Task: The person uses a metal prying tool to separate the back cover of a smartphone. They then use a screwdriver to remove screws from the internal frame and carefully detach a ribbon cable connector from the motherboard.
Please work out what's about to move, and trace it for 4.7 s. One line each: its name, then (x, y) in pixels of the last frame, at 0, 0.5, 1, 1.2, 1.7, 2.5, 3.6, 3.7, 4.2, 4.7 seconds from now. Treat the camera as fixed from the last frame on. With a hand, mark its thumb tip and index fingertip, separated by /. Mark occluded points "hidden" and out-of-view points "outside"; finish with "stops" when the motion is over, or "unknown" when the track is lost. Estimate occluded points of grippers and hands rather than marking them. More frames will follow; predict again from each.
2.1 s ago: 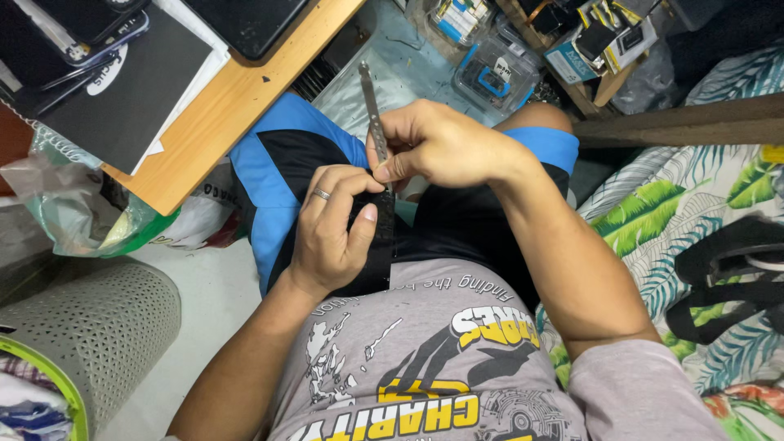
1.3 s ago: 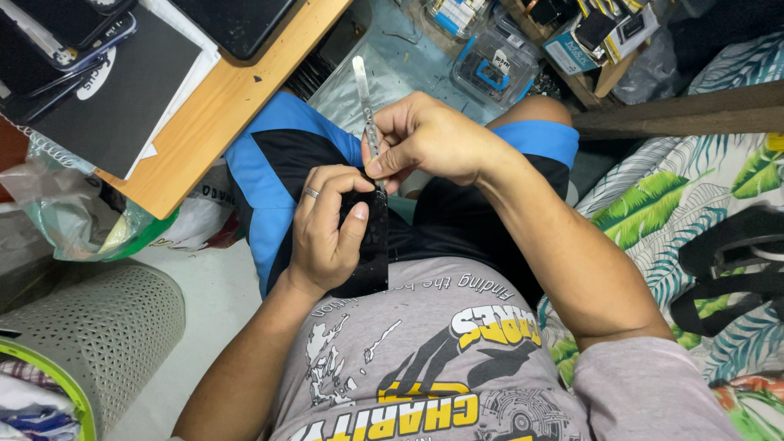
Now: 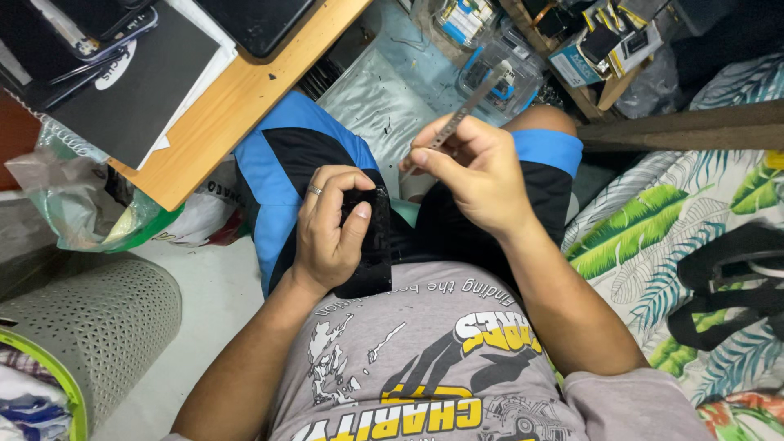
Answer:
flat metal prying tool: (453, 123) (450, 159) (459, 196) (451, 198) (441, 201) (440, 175) (434, 207) (437, 196) (439, 189) (444, 219)
left hand: (366, 203)/(365, 187) (355, 203)/(356, 186) (346, 201)/(349, 186) stops
right hand: (420, 154)/(418, 146) (449, 162)/(423, 168) (418, 190)/(404, 189) (410, 194)/(396, 193) (405, 197)/(395, 195) (409, 178)/(396, 192) (400, 205)/(395, 209) (403, 200)/(395, 210) (412, 192)/(396, 206) (409, 209)/(398, 215)

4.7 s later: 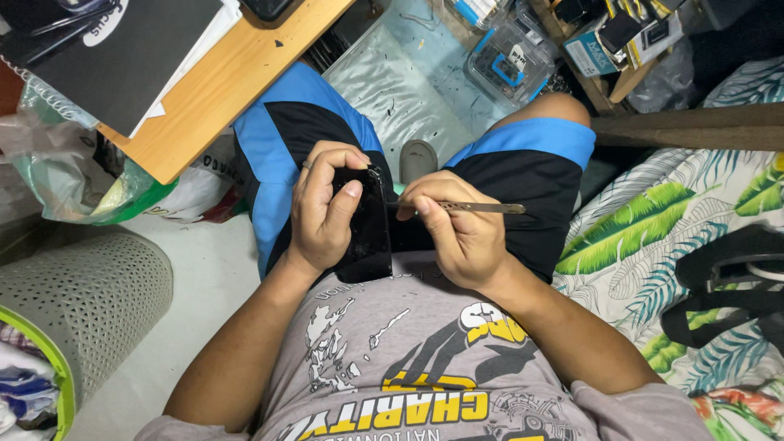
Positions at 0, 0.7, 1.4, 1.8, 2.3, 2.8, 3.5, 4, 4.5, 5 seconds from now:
flat metal prying tool: (457, 207) (444, 191) (440, 177) (438, 211) (433, 193) (438, 208) (452, 177) (460, 184) (452, 192) (455, 177)
smartphone inner frame: (369, 225) (368, 225) (367, 223) (366, 223) (362, 219) (358, 204) (366, 183) (369, 176) (371, 167) (369, 160)
black phone screen panel with orange ribbon cable: (363, 225) (362, 225) (360, 224) (358, 223) (355, 219) (351, 205) (359, 184) (359, 177) (357, 166) (354, 159)
left hand: (357, 182)/(358, 167) (360, 183)/(359, 165) (391, 191)/(356, 165) (383, 187)/(352, 161) (379, 186)/(351, 159) (378, 168)/(349, 141) (387, 136)/(362, 110) (385, 124)/(365, 102) (382, 116)/(361, 91) (375, 104)/(357, 83)
right hand: (422, 195)/(409, 201) (409, 194)/(401, 209) (416, 186)/(399, 200) (403, 216)/(398, 225) (407, 207)/(397, 220) (402, 210)/(398, 223) (426, 185)/(413, 197) (427, 186)/(413, 198) (419, 196)/(407, 210) (429, 184)/(415, 197)

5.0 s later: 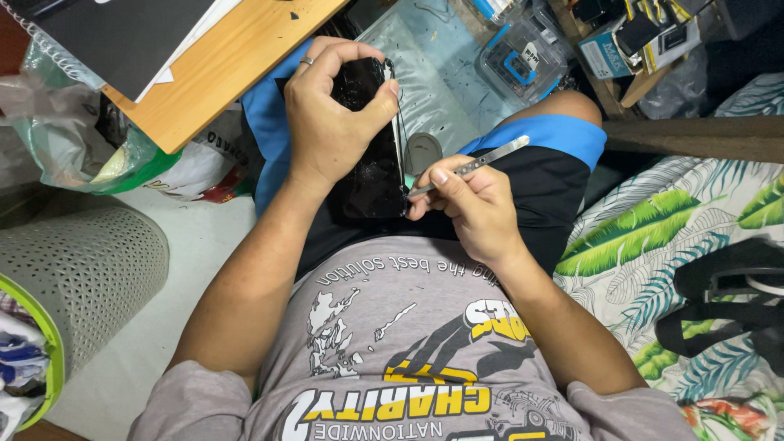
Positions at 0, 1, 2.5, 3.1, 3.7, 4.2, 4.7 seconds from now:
flat metal prying tool: (468, 167) (487, 161) (722, 66) (423, 207) (484, 168) (501, 139) (566, 122)
smartphone inner frame: (381, 143) (379, 138) (354, 156) (359, 138) (422, 97) (434, 96) (527, 51)
black phone screen panel with orange ribbon cable: (366, 142) (353, 141) (328, 163) (327, 161) (355, 114) (354, 113) (361, 88)
left hand: (392, 85)/(375, 62) (370, 76)/(361, 57) (325, 103)/(344, 77) (293, 105)/(307, 33) (336, 97)/(308, 42) (347, 101)/(321, 33) (359, 68)/(342, 20)
right hand: (441, 172)/(425, 185) (464, 161)/(445, 172) (645, 54)/(614, 62) (393, 186)/(406, 191) (452, 151)/(450, 150) (471, 136)/(467, 143) (539, 112)/(532, 118)

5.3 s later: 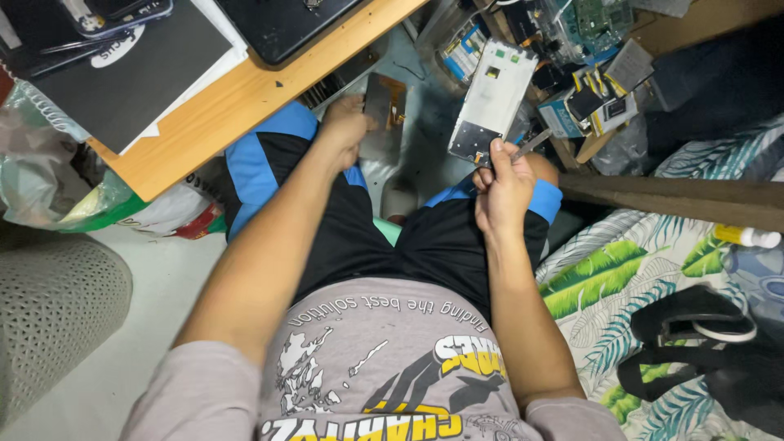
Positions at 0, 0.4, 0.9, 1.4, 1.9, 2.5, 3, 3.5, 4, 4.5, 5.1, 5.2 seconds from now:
flat metal prying tool: (524, 149) (522, 145) (511, 143) (483, 153) (465, 187) (473, 134) (478, 148) (454, 164) (421, 188) (429, 184) (454, 174) (454, 174)
smartphone inner frame: (491, 103) (487, 103) (475, 108) (434, 117) (406, 150) (378, 166) (374, 156) (373, 140) (367, 152) (370, 149) (383, 142) (384, 142)
black phone screen panel with orange ribbon cable: (383, 119) (367, 117) hidden hidden hidden hidden hidden hidden hidden hidden hidden hidden
left hand: (374, 127)/(379, 104) (363, 115)/(359, 117) (361, 82)/(355, 80) (411, 141)/(410, 120) (375, 179)/(377, 156) (342, 186)/(362, 170) (327, 171)/(355, 174) (340, 184)/(349, 158) (354, 178)/(351, 148) (349, 170)/(353, 156) (349, 170)/(353, 166) (349, 170)/(353, 166)
right hand: (500, 142)/(493, 147) (498, 140)/(493, 145) (487, 142)/(482, 145) (454, 155)/(449, 163) (437, 192)/(434, 181) (421, 150)/(434, 112) (437, 154)/(443, 135) (424, 168)/(426, 173) (406, 183)/(405, 192) (406, 182)/(406, 193) (416, 178)/(419, 178) (417, 178)/(420, 178)

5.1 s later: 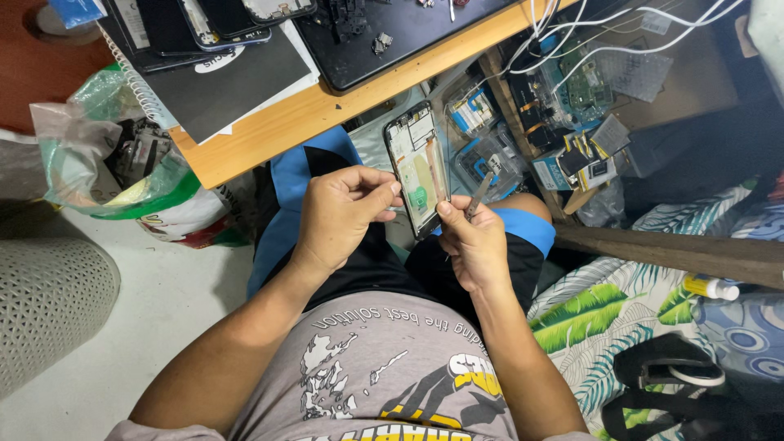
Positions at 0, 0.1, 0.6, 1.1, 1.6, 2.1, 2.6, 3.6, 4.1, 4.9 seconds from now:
flat metal prying tool: (475, 203) (475, 203) (475, 203) (476, 202) (499, 199) (490, 195) (484, 194) (452, 222) (466, 215) (413, 198)
smartphone inner frame: (418, 169) (418, 169) (419, 169) (418, 166) (402, 173) (418, 194) (422, 198) (416, 198) (430, 187) (354, 201)
left hand: (396, 184)/(397, 182) (395, 184)/(397, 183) (396, 184)/(398, 182) (403, 195)/(400, 176) (396, 203)/(365, 135) (424, 221)/(422, 197) (425, 214)/(422, 207) (398, 216)/(401, 214) (109, 178)/(109, 187) (318, 200)/(382, 172)
right hand: (443, 202)/(443, 203) (444, 203)/(444, 204) (444, 203)/(444, 203) (444, 201)/(446, 203) (506, 183)/(470, 187) (508, 183)/(471, 184) (493, 184)/(463, 189) (431, 221)/(434, 212) (440, 210)/(445, 205) (386, 217)/(385, 200)

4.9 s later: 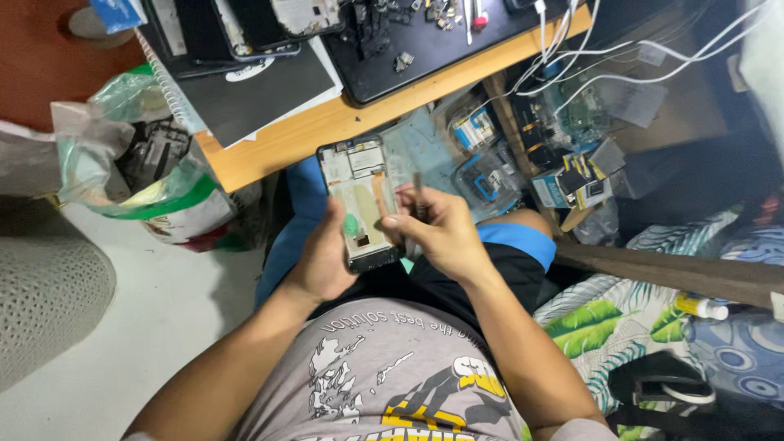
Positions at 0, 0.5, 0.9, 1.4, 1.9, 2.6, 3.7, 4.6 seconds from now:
flat metal prying tool: (416, 202) (470, 130) outside outside outside hidden hidden hidden
smartphone inner frame: (361, 202) (385, 201) (402, 203) (404, 202) (402, 202) (395, 197) (424, 179) (428, 182)
screwdriver with red cap: (479, 12) (479, 12) (479, 12) hidden hidden (504, 166) (525, 271) (521, 268)
left hand: (330, 197)/(389, 175) (350, 177)/(408, 182) (382, 177)/(425, 194) (386, 177)/(427, 193) (381, 175)/(425, 192) (374, 173)/(419, 190) (383, 150)/(454, 152) (391, 158)/(459, 157)
right hand: (390, 219)/(390, 204) (471, 145)/(464, 129) (517, 21)/(509, 14) (493, 7)/outside (487, 9)/(497, 20) (523, 166)/(514, 162) (505, 271)/(551, 265) (503, 267)/(536, 265)

